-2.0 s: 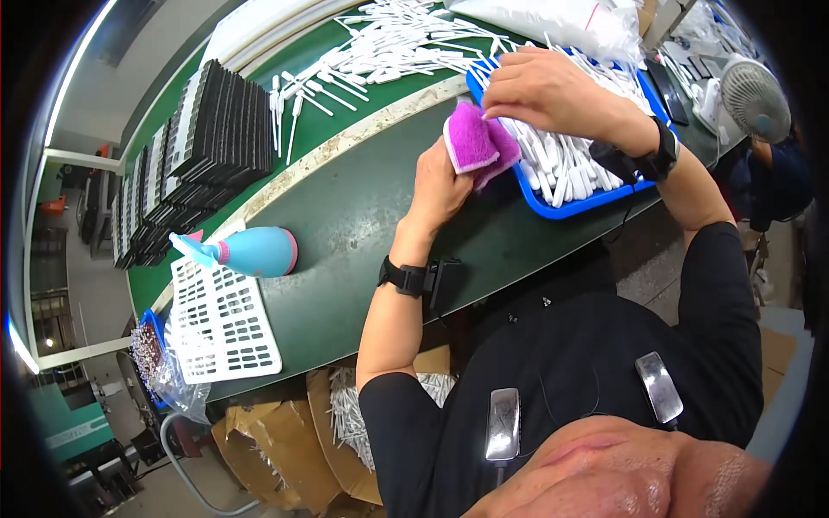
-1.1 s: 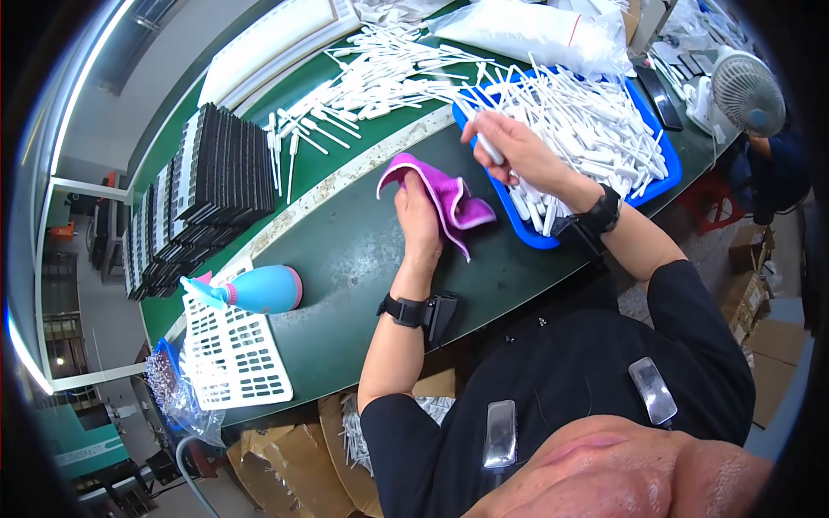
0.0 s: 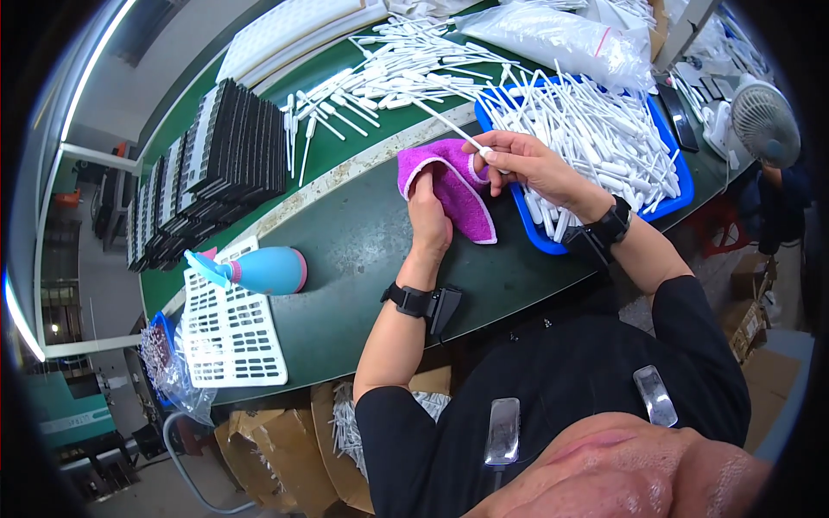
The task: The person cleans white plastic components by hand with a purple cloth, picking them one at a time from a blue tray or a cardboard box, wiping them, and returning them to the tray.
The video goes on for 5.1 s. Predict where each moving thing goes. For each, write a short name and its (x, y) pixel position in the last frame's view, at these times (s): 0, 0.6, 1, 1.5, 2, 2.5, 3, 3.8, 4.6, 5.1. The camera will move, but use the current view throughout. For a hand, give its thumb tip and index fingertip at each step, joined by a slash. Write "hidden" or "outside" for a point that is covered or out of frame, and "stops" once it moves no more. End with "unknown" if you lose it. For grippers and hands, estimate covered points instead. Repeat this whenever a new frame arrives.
purple cloth: (449, 184) (441, 190) (441, 184) (445, 193) (438, 194) (442, 194) (429, 190) (475, 205) (418, 173) (421, 186)
white plastic stick: hidden hidden hidden (494, 67) (499, 135) (474, 140) (467, 206) (460, 141) (562, 66) hidden
left hand: (421, 165)/(436, 152) (409, 169)/(421, 157) (412, 166)/(425, 157) (416, 170)/(428, 161) (407, 172)/(420, 163) (411, 172)/(426, 164) (414, 171)/(425, 163) (459, 172)/(471, 177) (432, 164)/(438, 172) (410, 161)/(422, 171)
right hand: (487, 153)/(465, 147) outside (502, 41)/(501, 46) (492, 63)/(484, 57) (518, 148)/(502, 161) (498, 160)/(484, 172) (475, 212)/(478, 227) (485, 142)/(474, 146) (594, 34)/(578, 46) (536, 10)/(534, 20)

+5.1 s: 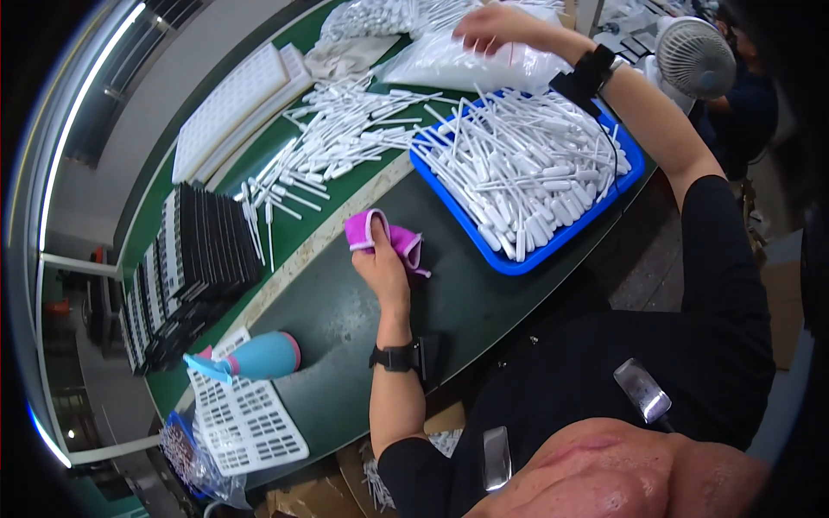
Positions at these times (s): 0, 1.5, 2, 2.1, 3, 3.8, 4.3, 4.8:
purple cloth: (386, 240) (418, 234) (447, 240) (446, 232) (448, 237) (430, 224) (413, 229) (402, 211)
white plastic stick: hidden (449, 171) (461, 172) (461, 166) (459, 169) (548, 95) hidden hidden
left hand: (370, 218)/(384, 224) (416, 226)/(423, 227) (427, 218)/(440, 205) (439, 219)/(448, 207) (439, 219)/(442, 207) (412, 208)/(415, 199) (400, 206)/(403, 198) (397, 194)/(394, 188)
right hand: (461, 29)/(462, 39) (480, 129)/(489, 150) (470, 143)/(483, 159) (468, 147)/(472, 163) (452, 191)/(442, 199) (541, 73)/(535, 95) outside unknown

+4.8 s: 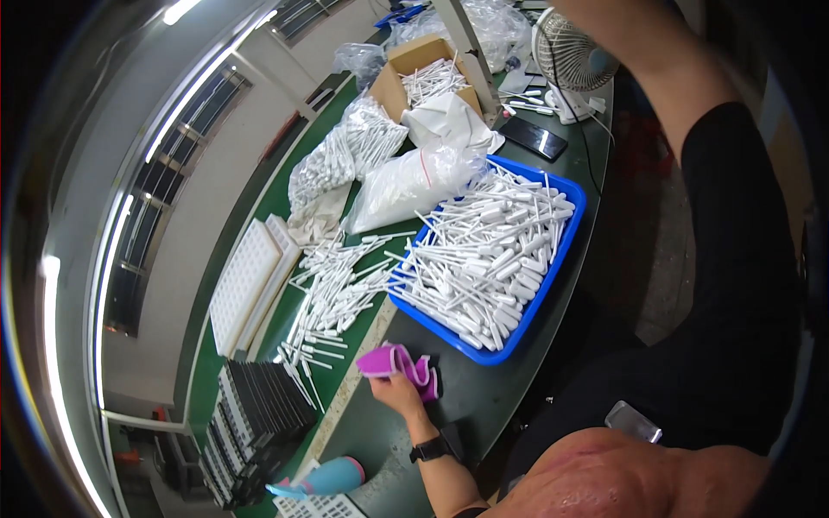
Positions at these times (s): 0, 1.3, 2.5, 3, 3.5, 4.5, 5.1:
purple cloth: (398, 368) (406, 392) (389, 373) (395, 357) (429, 376) (402, 385) (401, 386)
white plastic stick: hidden hidden (345, 116) (342, 88) (382, 89) (468, 292) (485, 324)
white plastic stick: hidden hidden hidden hidden hidden (522, 251) (510, 263)
left hand: (388, 358)/(386, 352) (416, 381)/(402, 386) (366, 352)/(364, 358) (371, 324)/(370, 326) (417, 370)/(415, 364) (387, 376)/(387, 369) (387, 376)/(386, 371)
right hand: outside (387, 122)/(383, 117) (357, 120)/(358, 122) (340, 88)/(321, 86) (405, 49)/(363, 46) (506, 311)/(508, 311) (490, 332)/(472, 324)

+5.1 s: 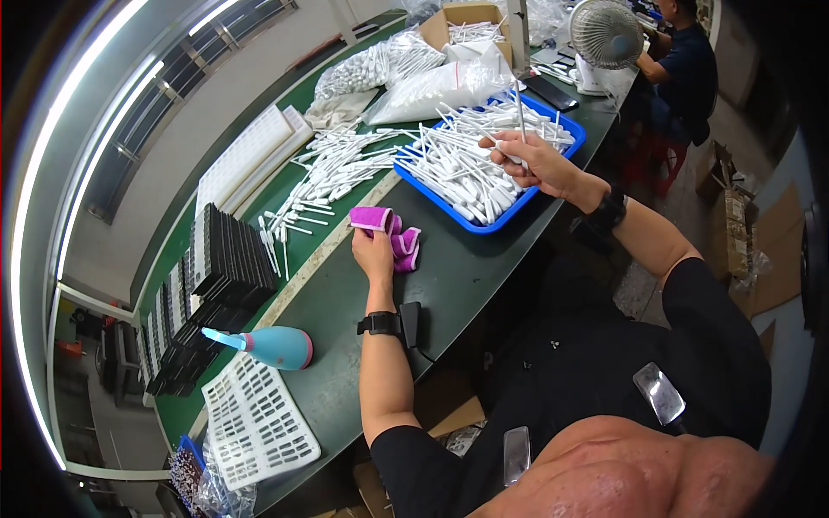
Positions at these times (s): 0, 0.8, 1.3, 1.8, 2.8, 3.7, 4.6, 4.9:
purple cloth: (386, 234) (394, 225) (391, 226) (389, 221) (388, 222) (389, 213) stops
white plastic stick: (496, 144) (526, 115) (525, 116) (497, 124) (506, 133) hidden hidden hidden
white plastic stick: (521, 119) (561, 123) stops
right hand: (500, 145)/(483, 147) (524, 121)/(518, 109) (529, 120)/(502, 120) (500, 124)/(483, 123) (510, 119)/(495, 127) (444, 64)/(434, 64) outside (479, 19)/(476, 17)

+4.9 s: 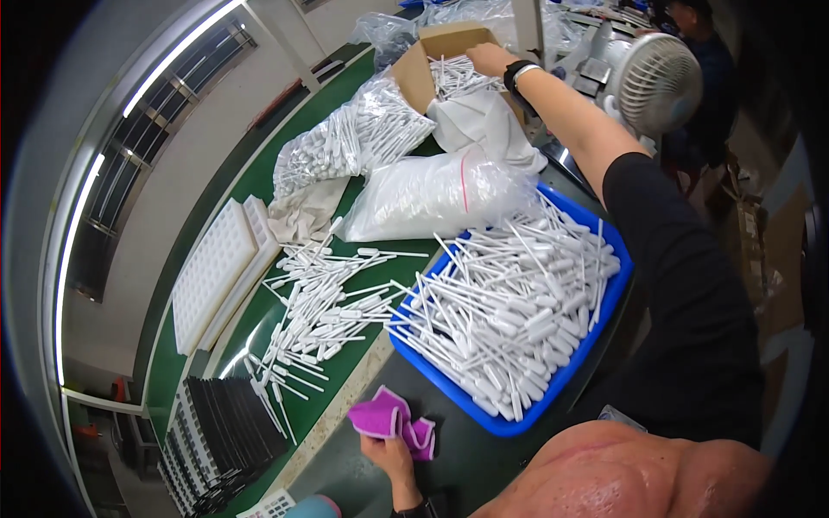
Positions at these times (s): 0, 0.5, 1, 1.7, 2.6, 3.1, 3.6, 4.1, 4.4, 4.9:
purple cloth: (391, 421) (384, 427) (387, 425) (386, 425) (389, 426) (395, 433) (400, 441) (395, 436) stops
white plastic stick: hidden hidden hidden (483, 65) (467, 28) (493, 9) (567, 96) (530, 163) (532, 189) (545, 215)
left hand: (387, 415)/(377, 406) (379, 421)/(371, 418) (383, 420)/(377, 418) (381, 422)/(375, 420) (380, 423)/(374, 418) (384, 425)/(381, 417) (391, 431)/(387, 423) (384, 428)/(381, 420) stops
right hand: (474, 59)/(470, 55) (465, 78)/(460, 73) (474, 82)/(466, 77) (485, 70)/(484, 64) (472, 39)/(476, 32) (519, 47)/(515, 45) (592, 108)/(585, 128) (564, 166)/(557, 192) (555, 192)/(541, 218) (568, 228)/(554, 253)

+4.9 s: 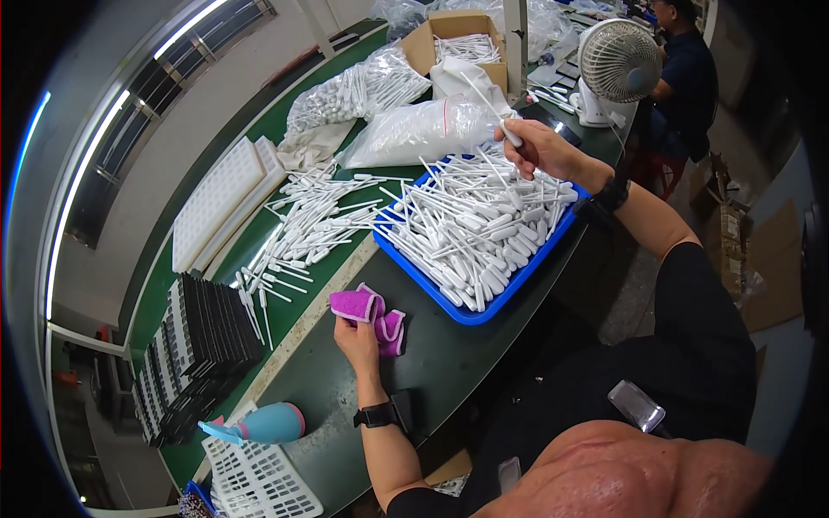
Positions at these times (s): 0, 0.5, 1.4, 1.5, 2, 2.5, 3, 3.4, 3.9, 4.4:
white plastic stick: (492, 111) (500, 114) (509, 118) (505, 92) hidden hidden hidden hidden hidden hidden
right hand: (509, 120)/(501, 140) (518, 125)/(511, 147) (522, 118)/(512, 128) (512, 91)/(500, 99) (489, 83)/(484, 90) (507, 132)/(504, 141) (474, 22)/(476, 22) (463, 51)/(461, 48) (457, 57)/(456, 56) (456, 54)/(460, 55)

